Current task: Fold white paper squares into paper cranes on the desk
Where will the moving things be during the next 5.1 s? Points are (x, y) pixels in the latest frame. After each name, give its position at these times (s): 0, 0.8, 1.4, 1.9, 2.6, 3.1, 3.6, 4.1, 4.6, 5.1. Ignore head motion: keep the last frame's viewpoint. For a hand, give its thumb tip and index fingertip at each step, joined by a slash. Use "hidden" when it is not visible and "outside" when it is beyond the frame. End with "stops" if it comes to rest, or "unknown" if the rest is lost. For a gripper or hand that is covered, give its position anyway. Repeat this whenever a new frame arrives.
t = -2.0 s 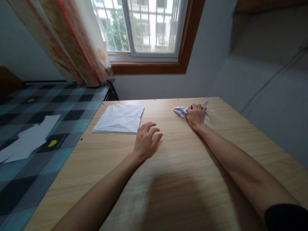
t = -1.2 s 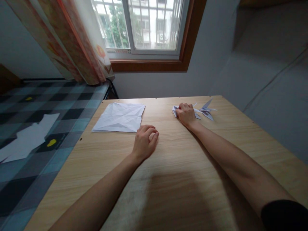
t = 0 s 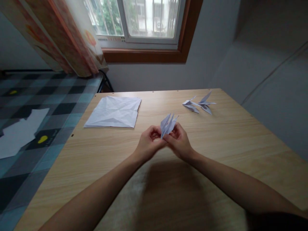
white paper crane (unfolds to a square sheet): (168, 125) (165, 123) (165, 135) (164, 136) (156, 131) (165, 139) (164, 140) (165, 140) (163, 137) (164, 134)
left hand: (169, 140)/(161, 135) (162, 134)/(158, 127) (164, 137)/(156, 132) (160, 136)/(165, 135) (157, 126)/(147, 126) (168, 139)/(160, 142) (170, 142)/(160, 134) (161, 133)/(163, 131) (163, 135)/(155, 134) (162, 135)/(155, 125)
right hand: (163, 137)/(167, 129) (167, 132)/(171, 127) (164, 134)/(171, 128) (167, 135)/(169, 136) (160, 141)/(160, 132) (163, 140)/(168, 134) (163, 138)/(164, 135) (165, 134)/(172, 129) (163, 145)/(165, 128) (167, 133)/(170, 125)

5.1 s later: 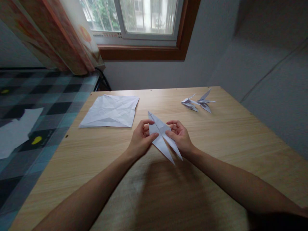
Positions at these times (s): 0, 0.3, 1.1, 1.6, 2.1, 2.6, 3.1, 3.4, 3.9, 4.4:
white paper crane (unfolds to a square sheet): (162, 133) (162, 130) (163, 133) (153, 129) (151, 126) (160, 136) (162, 138) (162, 138) (155, 129) (156, 132)
left hand: (160, 135)/(153, 124) (159, 136)/(154, 127) (161, 136)/(159, 134) (153, 127)/(150, 127) (150, 127)/(141, 112) (165, 148)/(163, 124) (163, 146)/(162, 130) (158, 140)/(158, 126) (144, 129)/(141, 121) (154, 130)/(146, 125)
right hand: (165, 133)/(168, 125) (167, 129)/(171, 126) (165, 132)/(167, 125) (161, 138)/(159, 139) (162, 137)/(166, 142) (169, 137)/(178, 139) (174, 129)/(173, 135) (169, 140)/(170, 132) (175, 134)/(174, 131) (163, 135)/(168, 121)

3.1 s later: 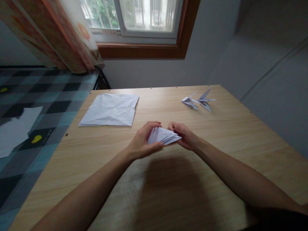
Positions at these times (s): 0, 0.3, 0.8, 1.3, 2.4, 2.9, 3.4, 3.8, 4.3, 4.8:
white paper crane (unfolds to a square sheet): (162, 136) (162, 136) (155, 128) (156, 131) (170, 130) (170, 124) (163, 126) (165, 137) (165, 135) (141, 124)
left hand: (163, 144)/(162, 128) (158, 138)/(158, 124) (144, 128)/(141, 120) (154, 129)/(146, 123) (147, 131)/(157, 118) (146, 125)/(147, 124) (144, 124)/(138, 115) (150, 131)/(148, 126) (147, 127)/(148, 127) unknown
right hand: (174, 127)/(173, 133) (169, 138)/(170, 130) (175, 132)/(174, 129) (163, 133)/(168, 119) (178, 121)/(176, 112) (183, 117)/(180, 115) (179, 125)/(186, 128) (163, 136)/(160, 122) (176, 125)/(176, 114) (180, 119)/(178, 114)

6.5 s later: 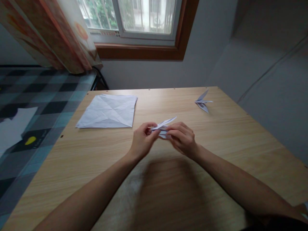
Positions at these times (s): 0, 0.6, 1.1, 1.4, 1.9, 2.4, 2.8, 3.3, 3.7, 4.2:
left hand: (160, 131)/(157, 128) (160, 130)/(158, 130) (162, 132)/(165, 135) (163, 134)/(169, 133) (163, 135)/(170, 138) (165, 136)/(169, 124) (165, 138)/(162, 128) (161, 132)/(157, 128) (160, 133)/(165, 128) (164, 135)/(159, 125)
right hand: (169, 135)/(166, 136) (161, 135)/(162, 129) (158, 143)/(162, 133) (158, 144)/(162, 136) (158, 144)/(162, 134) (161, 136)/(164, 133) (161, 134)/(164, 133) (166, 133)/(165, 133) (162, 134)/(165, 128) (165, 130)/(167, 131)

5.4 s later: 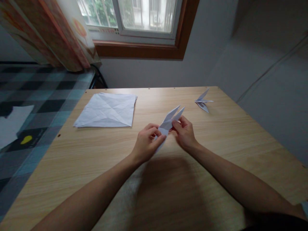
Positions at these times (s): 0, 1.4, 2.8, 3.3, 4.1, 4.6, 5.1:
white paper crane: (167, 125) (163, 134) (167, 138) (160, 132) (164, 135) stops
left hand: (162, 136)/(161, 140) (161, 134)/(157, 121) (171, 143)/(162, 132) (161, 131)/(152, 124) (163, 133)/(154, 136) (165, 136)/(161, 131) (168, 140)/(161, 133)
right hand: (172, 121)/(172, 123) (165, 130)/(167, 135) (170, 123)/(175, 128) (160, 133)/(164, 130) (165, 130)/(165, 132) (164, 129)/(166, 130) (163, 131)/(166, 132)

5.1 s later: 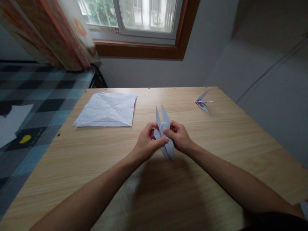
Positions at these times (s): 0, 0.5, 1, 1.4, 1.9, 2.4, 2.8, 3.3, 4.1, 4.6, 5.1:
white paper crane: (164, 133) (163, 132) (161, 131) (162, 130) (162, 131) (161, 129) (161, 129) (163, 127) (161, 129) (161, 127) (158, 127)
left hand: (168, 140)/(161, 133) (166, 135)/(161, 135) (162, 133)/(158, 128) (162, 133)/(157, 127) (161, 133)/(158, 130) (157, 129)/(148, 127) (160, 134)/(155, 120) (158, 129)/(153, 123) (160, 131)/(155, 123) (155, 128)/(152, 126) unknown
right hand: (163, 131)/(166, 131) (165, 129)/(169, 131) (163, 136)/(166, 128) (167, 127)/(169, 123) (163, 132)/(166, 127) (166, 125)/(171, 122) (167, 125)/(168, 120) (165, 128)/(168, 129) (164, 130)/(168, 119) (169, 125)/(169, 125) (169, 125)/(165, 123)

